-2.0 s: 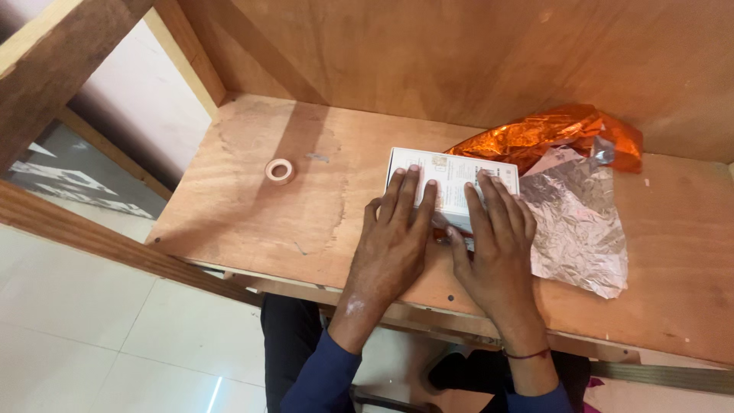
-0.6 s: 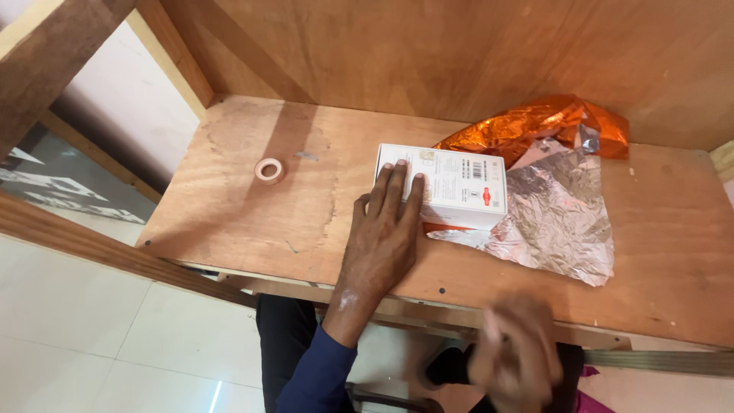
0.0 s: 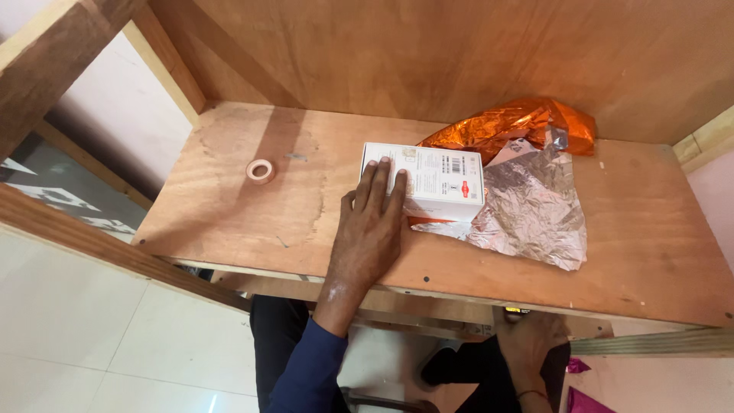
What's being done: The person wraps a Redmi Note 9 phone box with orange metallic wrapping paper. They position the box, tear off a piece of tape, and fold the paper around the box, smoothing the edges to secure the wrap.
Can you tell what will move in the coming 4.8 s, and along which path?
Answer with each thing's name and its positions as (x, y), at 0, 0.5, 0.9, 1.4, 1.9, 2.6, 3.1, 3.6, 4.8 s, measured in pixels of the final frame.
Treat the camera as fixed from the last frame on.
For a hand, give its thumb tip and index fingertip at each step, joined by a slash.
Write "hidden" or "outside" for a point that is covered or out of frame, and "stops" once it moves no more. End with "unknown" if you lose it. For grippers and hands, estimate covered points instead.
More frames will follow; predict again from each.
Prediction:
right hand: (496, 306)/(542, 297) (498, 318)/(548, 308) (521, 290)/(531, 276) (522, 276)/(531, 261) (525, 275)/(532, 265) (526, 275)/(532, 264) (525, 275)/(531, 262) (524, 272)/(533, 259) (506, 276)/(523, 266)

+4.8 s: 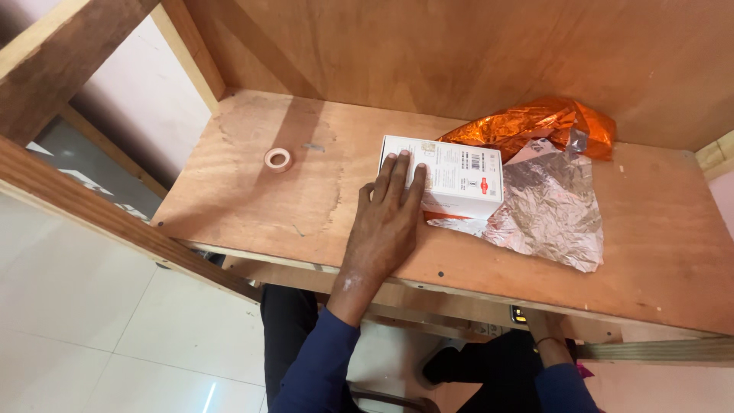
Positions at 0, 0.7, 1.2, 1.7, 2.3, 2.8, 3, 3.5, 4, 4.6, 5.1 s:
white Redmi Note 9 box: (442, 177) (441, 176) (441, 177) (439, 178) (451, 180) (445, 186) (446, 194) (446, 193) (444, 183) (397, 203) (410, 174)
orange and silver metallic wrapping paper: (539, 180) (539, 180) (539, 180) (539, 180) (539, 180) (539, 180) (539, 180) (539, 180) (539, 180) (523, 183) (543, 168)
left hand: (405, 209)/(417, 165) (408, 210)/(418, 165) (404, 213)/(419, 168) (421, 213)/(424, 172) (422, 217)/(419, 171) (419, 214)/(392, 148) (419, 230)/(393, 163) (421, 234)/(396, 164) (348, 171)/(366, 161) (326, 171)/(337, 176) (368, 173)/(350, 166)
right hand: (515, 279)/(532, 270) (510, 283)/(525, 282) (463, 347)/(483, 371) (494, 203)/(496, 193) (481, 188)/(492, 171) (492, 185)/(498, 175) (505, 178)/(500, 175) (489, 189)/(497, 171) (466, 222)/(503, 164) (496, 186)/(495, 173) (512, 188)/(520, 175)

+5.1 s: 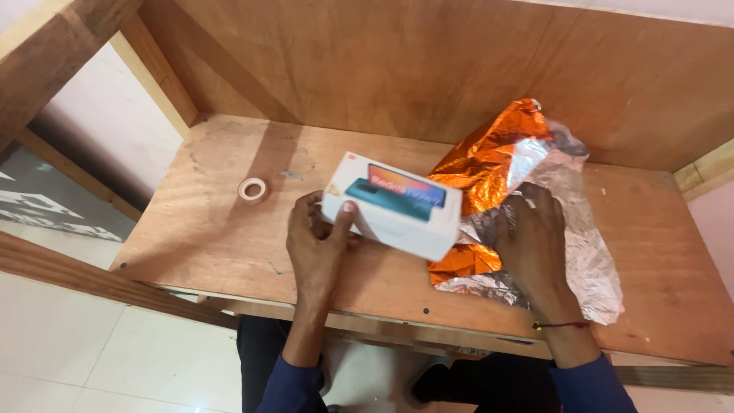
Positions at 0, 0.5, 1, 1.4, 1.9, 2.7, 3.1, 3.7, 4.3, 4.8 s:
white Redmi Note 9 box: (392, 205) (422, 205) (424, 193) (419, 193) (418, 199) (407, 212) (409, 219) (403, 207) (399, 192) (413, 187)
orange and silver metallic wrapping paper: (528, 201) (531, 190) (531, 190) (531, 190) (531, 190) (531, 190) (531, 190) (550, 206) (551, 209) (544, 206)
left hand: (348, 205)/(329, 197) (377, 225)/(343, 182) (361, 220)/(342, 191) (383, 233)/(358, 179) (350, 217)/(349, 197) (342, 212)/(334, 185) (372, 224)/(367, 207) (425, 271)/(356, 184) (393, 239)/(341, 185) (391, 239)/(360, 178)
right hand: (497, 214)/(504, 200) (489, 221)/(505, 221) (482, 214)/(490, 183) (483, 212)/(491, 186) (490, 213)/(496, 189) (442, 266)/(481, 179) (455, 263)/(455, 206) (485, 209)/(494, 201) (468, 224)/(475, 200) (458, 237)/(463, 211)

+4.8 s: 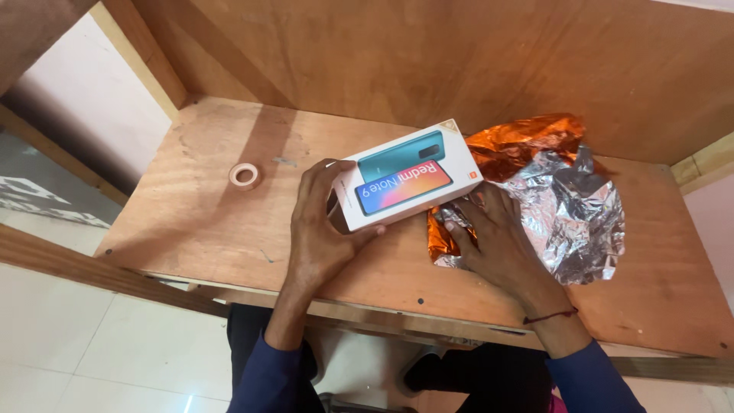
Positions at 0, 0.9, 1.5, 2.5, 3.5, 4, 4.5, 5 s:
white Redmi Note 9 box: (406, 176) (379, 174) (392, 185) (386, 183) (403, 195) (410, 199) (398, 180) (400, 181)
left hand: (383, 230)/(350, 166) (315, 208)/(313, 176) (337, 231)/(326, 162) (363, 207)/(326, 169) (359, 209)/(336, 162) (364, 225)/(343, 162) (349, 199)/(330, 164) (338, 202)/(315, 155)
right hand: (452, 228)/(457, 202) (449, 224)/(449, 187) (447, 216)/(461, 178) (455, 213)/(466, 169) (476, 209)/(468, 178) (482, 197)/(477, 176) (457, 216)/(466, 186) (498, 207)/(481, 192)

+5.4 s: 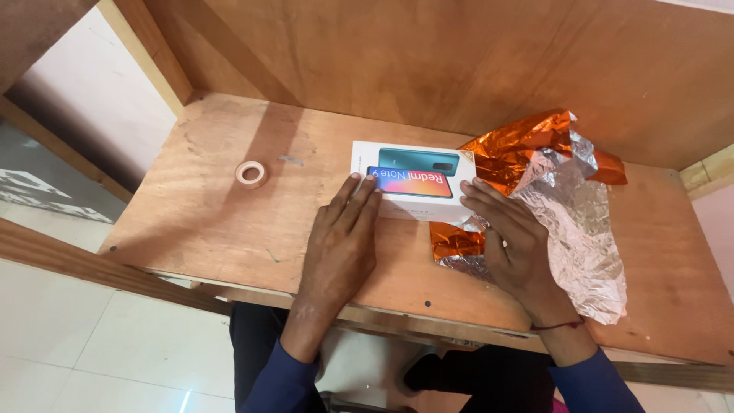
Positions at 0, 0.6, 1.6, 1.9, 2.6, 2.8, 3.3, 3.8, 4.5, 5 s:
small roll of tape: (250, 174) (250, 174) (250, 174) (250, 174) (250, 174) (250, 174) (250, 173) (273, 169) (423, 169) (425, 144)
left hand: (361, 223)/(375, 192) (367, 221)/(374, 192) (367, 227)/(388, 178) (366, 226)/(388, 177) (376, 221)/(372, 174) (373, 221)/(371, 172) (266, 212)/(251, 173) (276, 180)/(273, 167) (412, 184)/(415, 179) (409, 151)/(428, 161)
right hand: (495, 221)/(465, 199) (485, 218)/(463, 199) (484, 215)/(464, 198) (485, 215)/(465, 199) (485, 217)/(466, 197) (485, 217)/(467, 197) (486, 214)/(467, 196) (485, 217)/(467, 198) (429, 172)/(416, 137) (434, 143)/(424, 125)

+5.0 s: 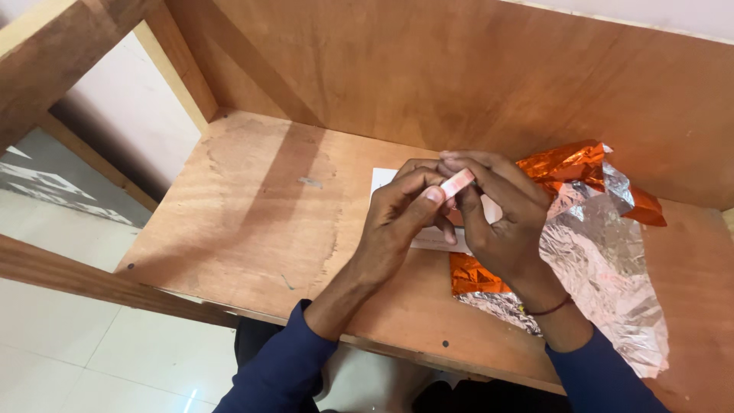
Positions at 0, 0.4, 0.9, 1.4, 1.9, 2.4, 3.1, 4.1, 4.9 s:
small roll of tape: (455, 184) (448, 192) (459, 186) (445, 180) (446, 183) (444, 184) (445, 185) (444, 196) (366, 262)
left hand: (435, 187)/(455, 196) (432, 186)/(454, 196) (442, 195)/(462, 185) (448, 196)/(446, 179) (458, 202)/(453, 185) (449, 199)/(451, 184) (455, 202)/(451, 187) (468, 213)/(442, 199) (360, 262)/(370, 250)
right hand: (462, 178)/(453, 160) (451, 186)/(445, 168) (469, 184)/(464, 160) (461, 193)/(474, 174) (471, 196)/(478, 181) (470, 193)/(476, 187) (484, 191)/(473, 192) (498, 181)/(490, 188) (410, 254)/(406, 249)

